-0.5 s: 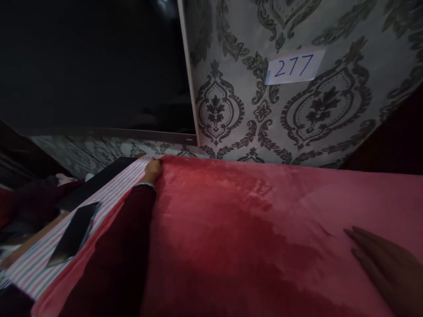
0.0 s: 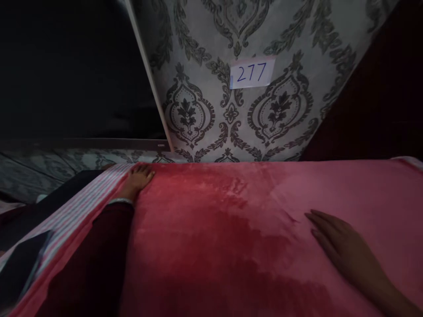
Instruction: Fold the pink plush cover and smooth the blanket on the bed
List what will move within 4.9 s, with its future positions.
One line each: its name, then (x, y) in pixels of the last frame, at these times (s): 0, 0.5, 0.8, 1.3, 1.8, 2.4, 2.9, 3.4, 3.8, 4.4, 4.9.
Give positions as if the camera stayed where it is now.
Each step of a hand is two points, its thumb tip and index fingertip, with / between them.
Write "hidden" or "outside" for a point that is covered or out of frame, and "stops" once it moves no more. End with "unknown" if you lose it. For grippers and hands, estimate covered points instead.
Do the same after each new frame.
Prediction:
left hand: (152, 172)/(151, 166) (193, 170)/(186, 164) (243, 181)/(236, 169) (240, 183)/(232, 171) (238, 183)/(230, 170) (240, 183)/(234, 172) (220, 180)/(218, 170) (154, 174)/(145, 170) (156, 175)/(151, 169) stops
right hand: (315, 230)/(305, 214) (311, 224)/(300, 211) (277, 195)/(272, 181) (258, 182)/(256, 172) (241, 175)/(237, 165) (255, 176)/(252, 167) (244, 186)/(241, 175) (243, 186)/(242, 176) (227, 185)/(228, 173) (228, 179)/(233, 169) (201, 178)/(202, 167)

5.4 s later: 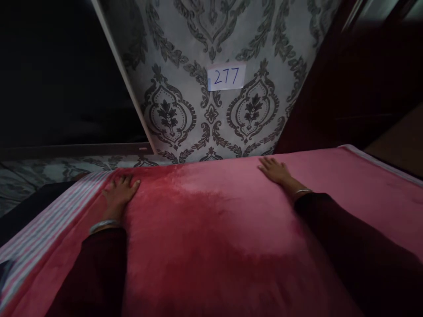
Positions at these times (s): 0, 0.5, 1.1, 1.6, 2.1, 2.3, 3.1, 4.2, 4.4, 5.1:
right hand: (260, 166)/(260, 160) (227, 199)/(223, 184) outside (414, 231)/(405, 213) (335, 222)/(324, 199) (279, 222)/(269, 201) (232, 238)/(227, 212) (306, 311)/(286, 265) (348, 301)/(327, 260) outside

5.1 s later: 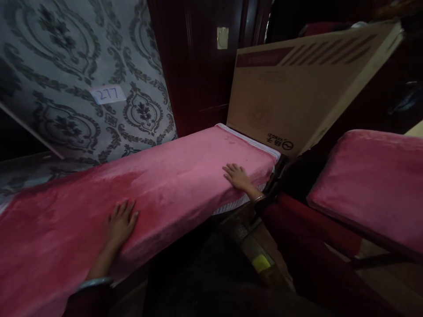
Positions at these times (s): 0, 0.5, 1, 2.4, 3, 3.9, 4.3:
left hand: (134, 211)/(133, 202) (132, 212)/(130, 203) (131, 217)/(129, 205) (135, 213)/(135, 199) (136, 212)/(135, 202) (152, 221)/(150, 207) (169, 227)/(171, 209)
right hand: (226, 174)/(224, 167) (219, 166)/(217, 159) (242, 151)/(244, 147) (251, 162)/(251, 158) (235, 173)/(234, 167) (202, 193)/(200, 184) (202, 193)/(201, 185)

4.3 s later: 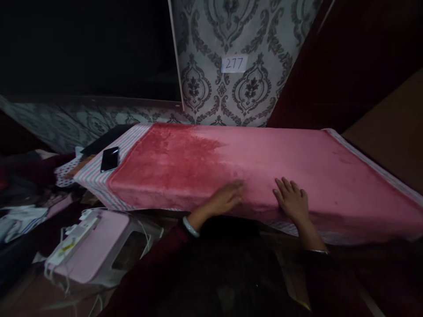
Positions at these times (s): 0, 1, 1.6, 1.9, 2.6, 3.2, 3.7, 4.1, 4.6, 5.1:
left hand: (239, 197)/(243, 184) (210, 178)/(210, 167) (182, 171)/(178, 163) (182, 172)/(179, 163) (185, 151)/(184, 146) stops
right hand: (276, 189)/(275, 180) (275, 190)/(275, 180) (194, 173)/(196, 160) (203, 172)/(206, 161) (193, 165)/(194, 154) (195, 152)/(197, 144) (220, 142)/(225, 137) (187, 146)/(186, 141) (232, 142)/(234, 138) (310, 169)/(318, 167)

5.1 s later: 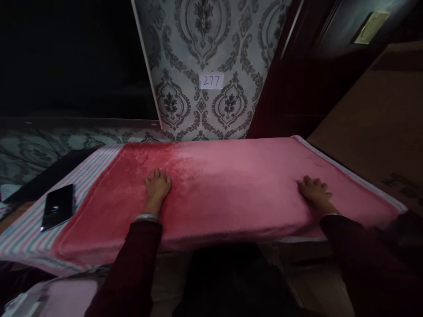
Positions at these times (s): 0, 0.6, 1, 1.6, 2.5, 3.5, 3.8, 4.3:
left hand: (168, 177)/(164, 171) (201, 189)/(196, 177) (232, 226)/(232, 206) (218, 236)/(213, 216) (227, 207)/(226, 192) (174, 165)/(166, 162) (220, 177)/(222, 172) (160, 171)/(156, 165)
right hand: (298, 178)/(302, 175) (245, 193)/(243, 185) (247, 193)/(244, 186) (248, 194)/(245, 188) (247, 195)/(244, 188) (246, 196)/(243, 188) (247, 196)/(244, 188) (243, 188)/(241, 180)

